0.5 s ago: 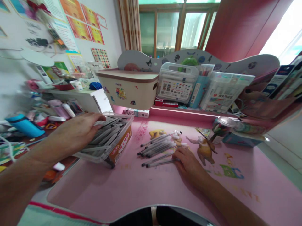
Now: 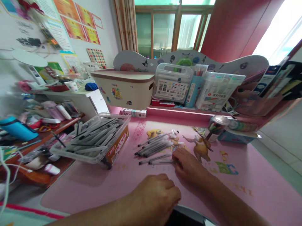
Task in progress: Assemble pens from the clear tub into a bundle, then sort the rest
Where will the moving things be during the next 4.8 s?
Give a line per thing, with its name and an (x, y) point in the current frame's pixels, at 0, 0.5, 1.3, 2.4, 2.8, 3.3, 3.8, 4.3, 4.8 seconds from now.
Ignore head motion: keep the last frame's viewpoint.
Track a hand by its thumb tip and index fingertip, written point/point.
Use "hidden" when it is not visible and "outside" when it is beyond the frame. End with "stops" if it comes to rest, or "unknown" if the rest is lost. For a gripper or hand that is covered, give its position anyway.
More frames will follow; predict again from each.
translucent grey pen: (162, 163) (165, 161) (166, 150) (164, 152) (164, 151) (162, 148) (171, 171) (169, 158) (163, 148)
left hand: (176, 204)/(178, 209) (182, 188)/(183, 191) (177, 154)/(174, 158) (175, 155)/(173, 161) (175, 154)/(172, 159) (170, 148)/(167, 153) (179, 164)/(175, 174) (174, 154)/(179, 160) (168, 145)/(172, 148)
right hand: (180, 163)/(174, 164) (182, 160)/(178, 159) (172, 161)/(172, 168) (173, 160)/(176, 170) (174, 161)/(176, 167) (170, 157)/(165, 163) (180, 149)/(180, 153) (180, 144)/(185, 154) (177, 147)/(182, 157)

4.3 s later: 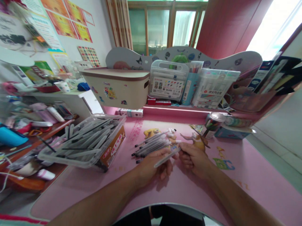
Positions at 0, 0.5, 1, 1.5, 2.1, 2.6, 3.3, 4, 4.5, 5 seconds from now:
translucent grey pen: (167, 158) (160, 148) (159, 148) (159, 148) (158, 148) (159, 148) (140, 136) (156, 155) (163, 175) (163, 175)
thin black pen refill: hidden hidden hidden hidden hidden hidden (173, 139) (184, 138) hidden hidden
left hand: (171, 153)/(177, 159) (166, 145)/(170, 147) (166, 144)/(168, 148) (167, 144)/(169, 148) (165, 144)/(168, 148) (165, 143)/(167, 148) (139, 131)/(145, 135) (159, 141)/(160, 151) (172, 159)/(174, 155) (172, 159)/(173, 156)
right hand: (178, 143)/(183, 152) (175, 146)/(180, 156) (174, 146)/(179, 158) (173, 150)/(176, 155) (175, 145)/(176, 155) (174, 147)/(176, 156) (180, 143)/(185, 149) (180, 155)/(179, 148) (173, 162)/(164, 158) (171, 164)/(163, 152)

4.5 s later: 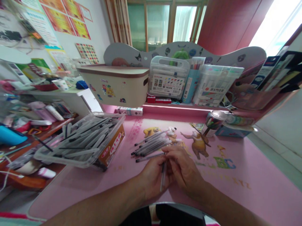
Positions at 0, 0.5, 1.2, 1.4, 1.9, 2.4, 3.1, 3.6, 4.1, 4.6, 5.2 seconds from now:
translucent grey pen: (163, 174) (163, 174) (150, 166) (105, 128) (97, 109) hidden hidden hidden hidden hidden hidden
translucent grey pen: (149, 158) (149, 158) (151, 163) (152, 164) (152, 164) (153, 164) (157, 159) (169, 143) (161, 147) (160, 146) (158, 145)
left hand: (172, 157)/(174, 154) (172, 158)/(173, 155) (163, 177)/(165, 170) (116, 141)/(122, 131) (99, 114)/(101, 114) (98, 114)/(104, 117) (120, 136)/(133, 131) (179, 157)/(174, 149) (170, 148)/(170, 153) (168, 149)/(168, 155) (167, 147)/(166, 152)

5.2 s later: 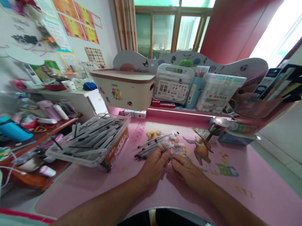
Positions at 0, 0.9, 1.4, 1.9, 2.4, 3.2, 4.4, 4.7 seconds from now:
translucent grey pen: (162, 149) (165, 152) (164, 149) (164, 150) (164, 150) (164, 150) (156, 149) (151, 152)
left hand: (171, 150)/(169, 156) (174, 154)/(174, 150) (166, 145)/(169, 149) (167, 145)/(168, 148) (167, 145)/(168, 148) (167, 144)/(168, 148) (151, 138)/(157, 141) (153, 141)/(155, 140)
right hand: (170, 159)/(163, 163) (179, 149)/(180, 152) (178, 149)/(182, 161) (178, 148)/(180, 158) (178, 150)/(180, 159) (177, 151)/(179, 160) (180, 175)/(183, 175) (185, 180)/(188, 178)

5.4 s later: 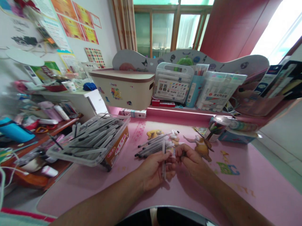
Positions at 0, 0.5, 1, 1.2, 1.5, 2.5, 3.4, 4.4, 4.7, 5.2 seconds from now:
translucent grey pen: (164, 160) (166, 166) (165, 169) (166, 165) (170, 161) (101, 112) hidden hidden hidden hidden
translucent grey pen: hidden hidden hidden hidden hidden (159, 156) (159, 156) (173, 138) (167, 146) (164, 147)
left hand: (169, 153)/(173, 156) (170, 153)/(173, 155) (172, 157)/(175, 156) (171, 161)/(172, 163) (176, 167)/(176, 167) (105, 119)/(105, 121) (101, 126)/(105, 117) (193, 169)/(191, 173) (176, 146)/(173, 145) (173, 145)/(172, 150)
right hand: (182, 161)/(179, 158) (173, 166)/(165, 167) (170, 172)/(158, 158) (184, 154)/(176, 145) (181, 154)/(173, 147) (174, 155)/(169, 149) (174, 155)/(168, 150) (182, 150)/(178, 148) (176, 152)/(171, 151) (175, 155)/(171, 161)

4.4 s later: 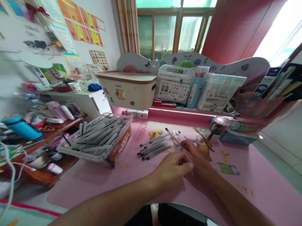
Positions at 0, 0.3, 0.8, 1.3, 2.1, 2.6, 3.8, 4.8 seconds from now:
translucent grey pen: (174, 138) (168, 145) stops
left hand: (193, 167)/(191, 171) (177, 145)/(174, 145) (174, 144)/(173, 150) (174, 145)/(174, 152) (174, 145)/(172, 152) (174, 146)/(172, 152) (172, 142)/(175, 145) (172, 141)/(173, 145)
right hand: (182, 150)/(178, 148) (177, 151)/(172, 150) (176, 154)/(172, 160) (175, 155)/(173, 162) (172, 154)/(167, 159) (173, 154)/(167, 157) (181, 145)/(182, 154) (179, 151)/(181, 152)

